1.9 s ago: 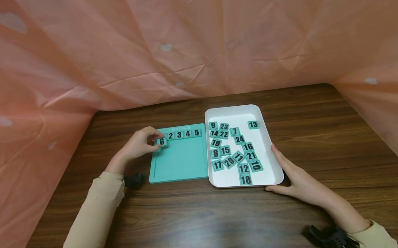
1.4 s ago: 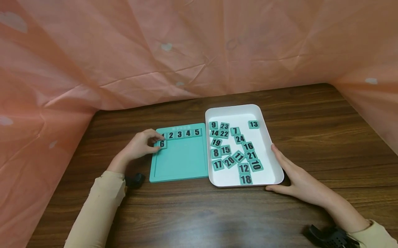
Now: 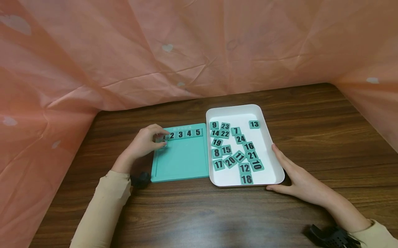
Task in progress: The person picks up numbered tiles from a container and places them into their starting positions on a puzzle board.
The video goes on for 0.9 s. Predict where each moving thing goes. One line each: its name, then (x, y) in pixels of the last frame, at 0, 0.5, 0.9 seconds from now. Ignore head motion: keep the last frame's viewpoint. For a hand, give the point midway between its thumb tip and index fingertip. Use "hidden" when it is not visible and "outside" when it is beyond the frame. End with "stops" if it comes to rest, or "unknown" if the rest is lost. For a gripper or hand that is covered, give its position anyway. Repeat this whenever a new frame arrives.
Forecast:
left hand: (172, 140) (197, 129) unknown

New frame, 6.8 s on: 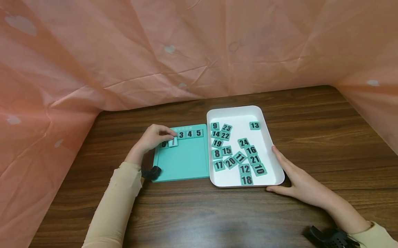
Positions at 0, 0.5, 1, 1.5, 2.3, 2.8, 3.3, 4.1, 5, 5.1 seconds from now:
left hand: (178, 137) (178, 137) (178, 138) (178, 138) (179, 138) (189, 134) (221, 146) (226, 153) (226, 154) unknown

